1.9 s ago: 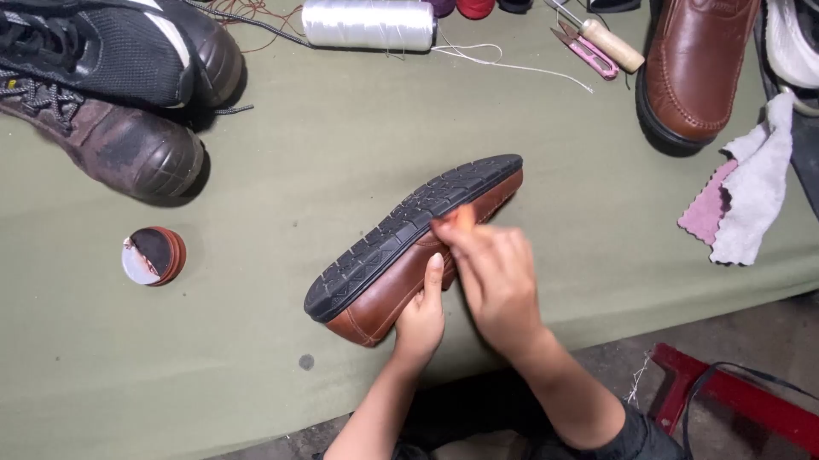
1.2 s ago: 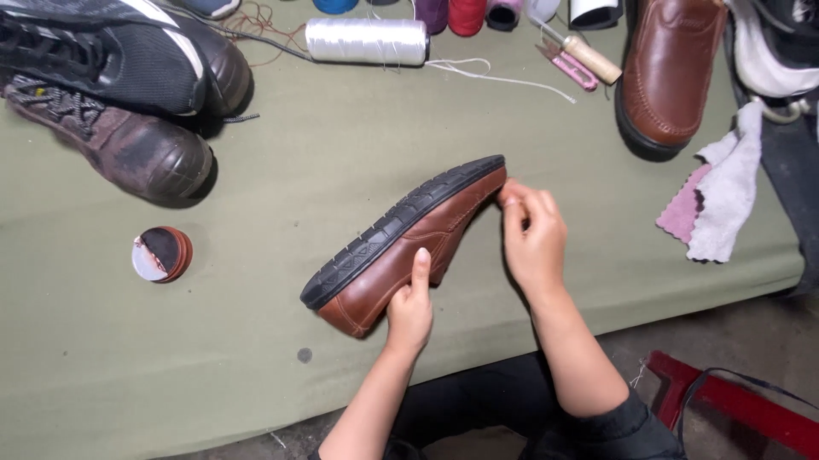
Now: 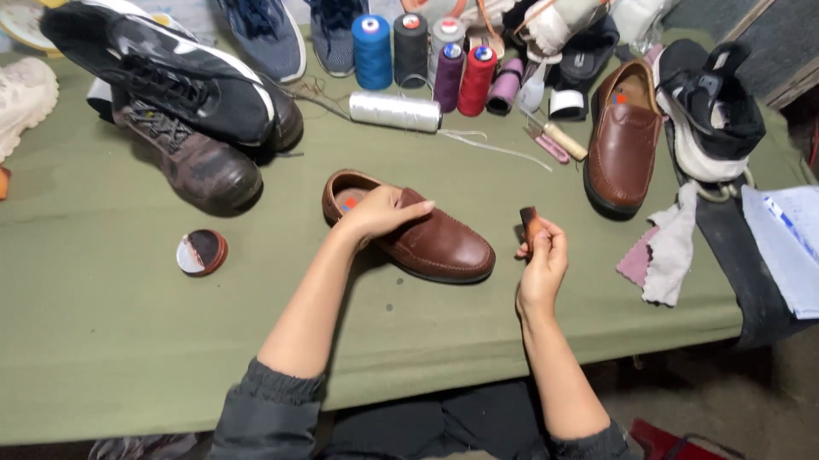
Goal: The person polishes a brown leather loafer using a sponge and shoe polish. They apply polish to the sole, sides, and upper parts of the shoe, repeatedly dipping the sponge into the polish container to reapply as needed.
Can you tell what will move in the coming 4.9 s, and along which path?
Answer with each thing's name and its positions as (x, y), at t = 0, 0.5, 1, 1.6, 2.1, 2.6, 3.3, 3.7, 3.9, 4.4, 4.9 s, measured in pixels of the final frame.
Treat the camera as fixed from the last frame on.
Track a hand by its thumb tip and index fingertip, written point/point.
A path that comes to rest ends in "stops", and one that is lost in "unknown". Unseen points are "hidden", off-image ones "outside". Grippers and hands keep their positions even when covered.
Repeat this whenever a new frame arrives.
brown leather loafer: (415, 233) (411, 209) (388, 219) (380, 291) (380, 285) (357, 279) (386, 286) (393, 286) (390, 285) (403, 298) (430, 285)
orange polish-stained sponge: (531, 227) (537, 227) (531, 230) (463, 270) (426, 290) (406, 335) (416, 311) (395, 318) (441, 258) (520, 263) (520, 266)
left hand: (430, 211)/(411, 225) (389, 192)/(391, 189) (361, 234)/(359, 206) (324, 289)/(371, 254) (316, 287)/(373, 251) (268, 299)/(345, 247) (323, 301)/(399, 261) (337, 302)/(405, 264) (333, 303)/(406, 261) (384, 253)/(430, 273) (453, 245)/(437, 260)
right hand: (544, 234)/(540, 221) (552, 231)/(548, 214) (552, 233)/(540, 216) (474, 283)/(468, 258) (422, 299)/(424, 303) (420, 328)/(420, 334) (412, 298)/(412, 296) (400, 311)/(397, 321) (458, 262)/(452, 244) (545, 270)/(540, 249) (533, 274)/(531, 244)

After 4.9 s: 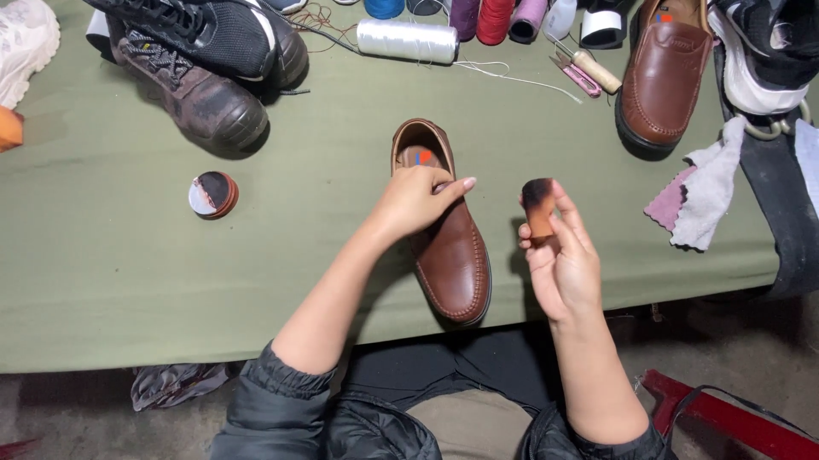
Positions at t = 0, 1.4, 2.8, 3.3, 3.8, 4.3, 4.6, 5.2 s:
brown leather loafer: (443, 227) (411, 203) (452, 207) (448, 180) (431, 221) (440, 230) stops
orange polish-stained sponge: (539, 208) (532, 224) (512, 241) (569, 230) (529, 198) (524, 208) (521, 216) (526, 221)
left hand: (467, 184)/(450, 203) (432, 273)/(394, 226) (475, 151)/(458, 137) (414, 174)/(413, 175) (450, 216)/(440, 210) (488, 207)/(479, 211) (494, 210)/(482, 216) (497, 214)/(485, 223)
right hand: (552, 216)/(551, 184) (562, 218)/(543, 204) (539, 235)/(508, 240) (596, 227)/(573, 212) (530, 204)/(535, 178) (506, 215)/(525, 189) (507, 217)/(517, 203) (509, 214)/(516, 210)

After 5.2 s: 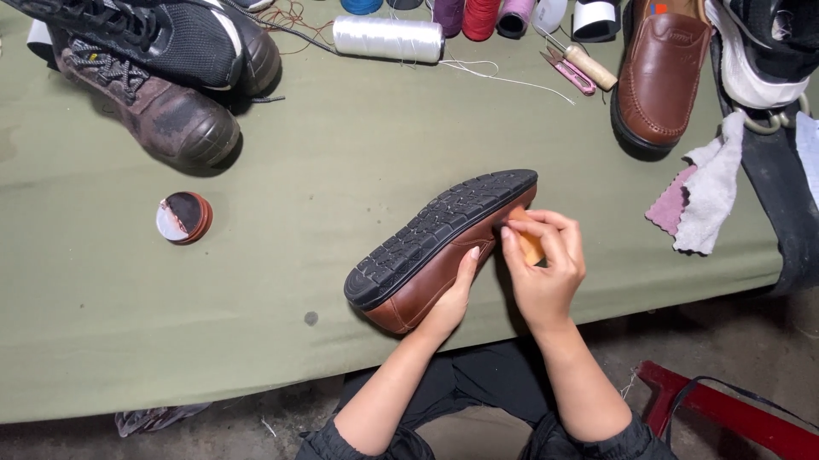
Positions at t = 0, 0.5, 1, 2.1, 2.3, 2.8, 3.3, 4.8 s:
brown leather loafer: (436, 252) (436, 252) (436, 251) (401, 252) (401, 249) (406, 250) (405, 245) (411, 244)
orange polish-stained sponge: (525, 235) (509, 240) (512, 250) (518, 200) (518, 200) (518, 199) (518, 188) (503, 203)
left hand: (495, 232)/(482, 238) (495, 233)/(484, 240) (498, 236)/(490, 246) (452, 243)/(449, 254) (444, 257)/(448, 250) (453, 259)/(459, 231) (467, 265)/(461, 232) (452, 260)/(460, 240)
right hand: (506, 227)/(513, 223) (493, 231)/(498, 227) (494, 242)/(498, 240) (515, 210)/(529, 197) (515, 208)/(528, 197) (512, 200)/(520, 191) (513, 186)/(516, 178) (506, 209)/(489, 201)

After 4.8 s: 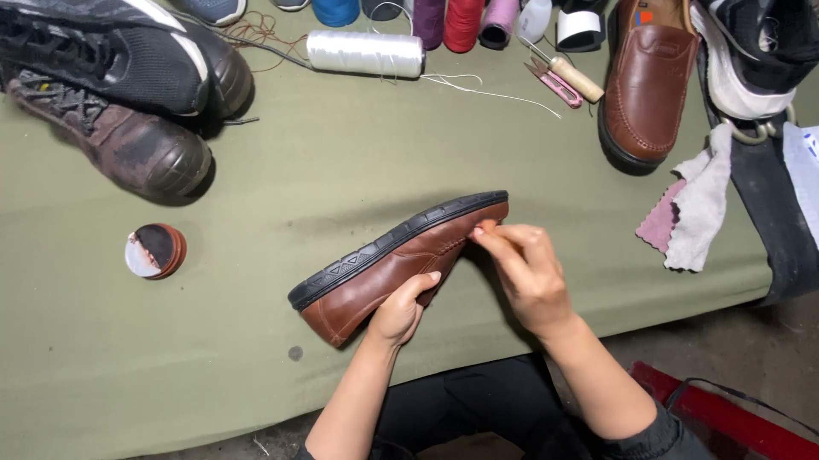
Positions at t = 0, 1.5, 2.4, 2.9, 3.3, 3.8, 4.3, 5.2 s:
orange polish-stained sponge: (488, 231) (514, 220) (515, 215) (467, 237) (487, 232) (478, 241) (458, 258) (486, 244)
left hand: (439, 281)/(447, 258) (430, 282)/(435, 266) (441, 279)/(437, 250) (446, 261)/(457, 240) (438, 275)/(439, 255) (450, 246)/(454, 247) (452, 253)/(447, 242) (449, 279)/(450, 267)
right hand: (491, 237)/(473, 230) (516, 234)/(504, 227) (526, 221)/(510, 216) (468, 243)/(456, 243) (481, 239)/(480, 230) (470, 248)/(467, 243) (455, 264)/(449, 260) (476, 239)/(476, 239)

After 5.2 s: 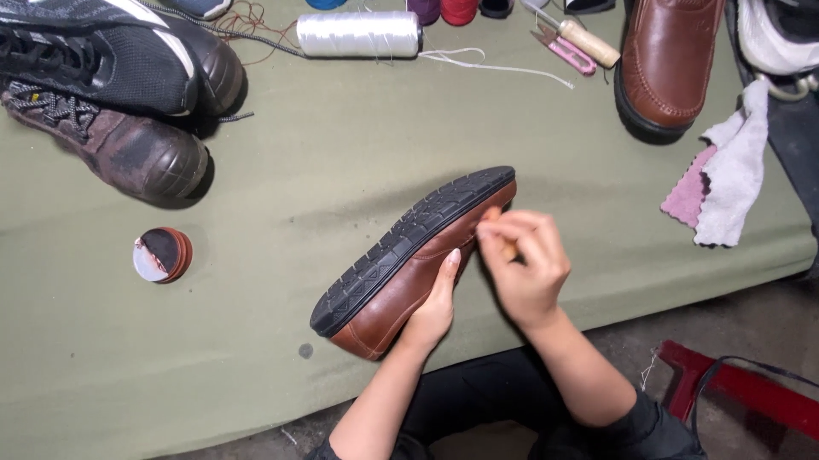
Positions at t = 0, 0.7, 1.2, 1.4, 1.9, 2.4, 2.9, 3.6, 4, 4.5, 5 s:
orange polish-stained sponge: (496, 230) (453, 238) (478, 239) (474, 239) (543, 201) (539, 209) (539, 205) (536, 210) stops
left hand: (461, 267)/(462, 256) (441, 266)/(457, 237) (474, 252)/(477, 233) (464, 254)/(468, 234) (465, 262)/(476, 263) (465, 254)/(477, 258) (463, 262)/(476, 272) (471, 264)/(479, 276) (470, 262)/(479, 271) (469, 262)/(480, 269) (471, 261)/(485, 268)
right hand: (486, 225)/(485, 226) (451, 247)/(446, 245) (467, 237)/(464, 234) (465, 239)/(462, 240) (531, 190)/(533, 187) (526, 198)/(528, 195) (527, 195)/(528, 191) (520, 198)/(519, 193) (513, 206)/(510, 203) stops

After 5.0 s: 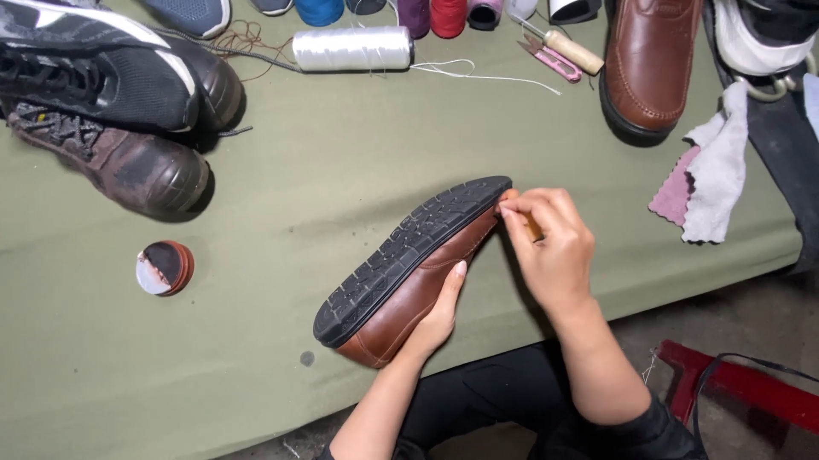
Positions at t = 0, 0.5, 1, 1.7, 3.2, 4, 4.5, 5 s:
orange polish-stained sponge: (521, 215) (518, 218) (519, 217) (514, 227) (492, 254) (482, 255) (480, 257) (483, 249)
left hand: (467, 265)/(480, 271) (459, 267)/(476, 271) (459, 266)/(473, 272) (449, 272)/(457, 263) (447, 276)/(450, 257) (455, 258)/(460, 238) stops
right hand: (510, 210)/(506, 207) (503, 218)/(501, 214) (502, 209)/(501, 204) (501, 217)/(499, 212) (476, 244)/(472, 242) (469, 246)/(464, 246) (467, 248)/(462, 248) (472, 243)/(467, 245)

